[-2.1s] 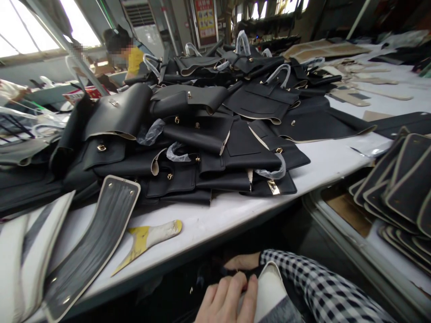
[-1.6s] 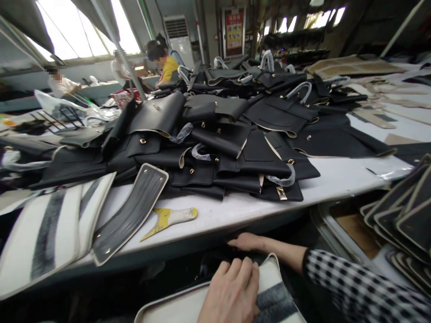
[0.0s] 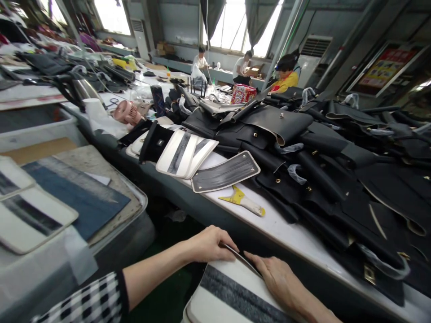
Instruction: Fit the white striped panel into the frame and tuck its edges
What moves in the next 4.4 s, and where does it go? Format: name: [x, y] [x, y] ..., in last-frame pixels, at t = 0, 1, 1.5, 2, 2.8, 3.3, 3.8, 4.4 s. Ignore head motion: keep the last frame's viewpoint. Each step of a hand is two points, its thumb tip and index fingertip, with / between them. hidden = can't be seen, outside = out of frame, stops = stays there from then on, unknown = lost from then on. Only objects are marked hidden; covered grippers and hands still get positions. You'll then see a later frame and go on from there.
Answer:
white striped panel with black leather frame: [239, 298] [228, 283] [218, 284] [220, 287] [262, 313] [252, 294] [256, 304] [265, 311]
left hand: [234, 259]/[240, 253] [219, 247]/[217, 251] unknown
right hand: [256, 262]/[243, 255] [234, 245]/[227, 247] [224, 240]/[219, 255] [217, 243]/[209, 240] [267, 275]/[254, 264] [251, 257]/[240, 251] [243, 258]/[232, 247] [305, 299]/[289, 289]

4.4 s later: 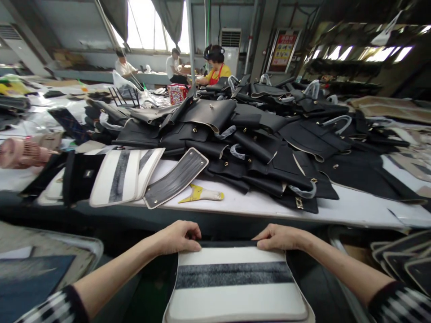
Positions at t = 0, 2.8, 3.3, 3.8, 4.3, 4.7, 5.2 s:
white striped panel with black leather frame: [234, 276] [227, 282] [230, 286] [234, 285] [234, 281] [234, 284] [235, 285]
left hand: [198, 250]/[199, 242] [279, 313]/[279, 322] [283, 316]/outside outside outside outside outside
right hand: [260, 248]/[252, 247] outside/[304, 319] outside outside outside outside outside

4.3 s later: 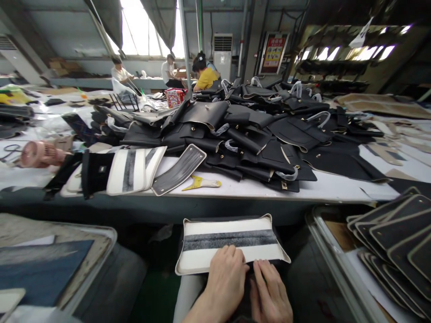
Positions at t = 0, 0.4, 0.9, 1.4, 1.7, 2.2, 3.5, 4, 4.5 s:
white striped panel with black leather frame: [230, 240] [230, 242] [231, 242] [230, 241] [230, 242] [229, 244] [228, 243] [228, 242] [226, 225]
left hand: [241, 269]/[244, 270] [214, 278]/[219, 279] [214, 275]/[217, 277] [218, 263]/[218, 273] [200, 276]/[203, 273] [199, 269]/[199, 273] [183, 272]/[181, 259] [192, 257]/[201, 229] [224, 232]/[234, 225]
right hand: [257, 285]/[257, 266] [254, 284]/[255, 265] [254, 283]/[253, 265] [237, 288]/[233, 268] [233, 287]/[230, 268] [218, 291]/[213, 271] [200, 289]/[193, 276] unknown

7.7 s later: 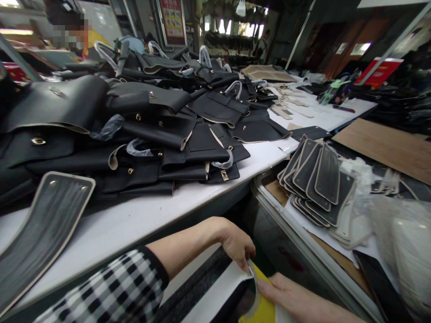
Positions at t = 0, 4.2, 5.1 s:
yellow forked scraper tool: [263, 303] [245, 234] [226, 219]
left hand: [241, 271]/[254, 265] [215, 240]/[208, 255] [214, 240]/[208, 217]
right hand: [255, 281]/[264, 317] [233, 233]/[240, 240] [211, 214]/[226, 213]

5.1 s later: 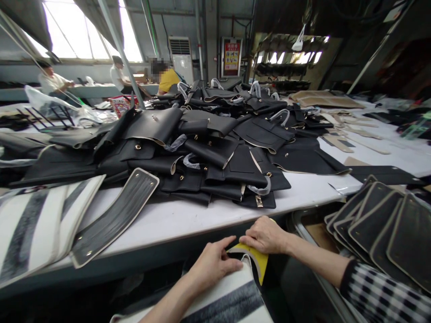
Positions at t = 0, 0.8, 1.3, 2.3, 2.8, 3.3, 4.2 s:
yellow forked scraper tool: [258, 249] [258, 253] [259, 260] [160, 282] [129, 290] [122, 297] [132, 297]
left hand: [242, 266]/[237, 239] [241, 263]/[237, 272] [242, 263]/[238, 270] [131, 301]/[141, 300] unknown
right hand: [242, 237]/[256, 242] [237, 241]/[251, 247] [241, 245]/[246, 251] [138, 272]/[160, 278] [91, 301]/[128, 285] outside/[121, 294] [86, 322]/[126, 297]

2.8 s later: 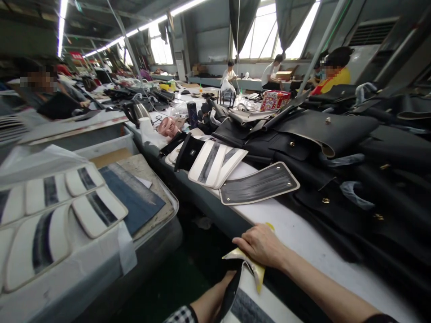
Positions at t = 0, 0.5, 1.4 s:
yellow forked scraper tool: [253, 257] [250, 258] [255, 266]
right hand: [234, 238]/[247, 249] [229, 245]/[244, 251] [232, 250]/[246, 258]

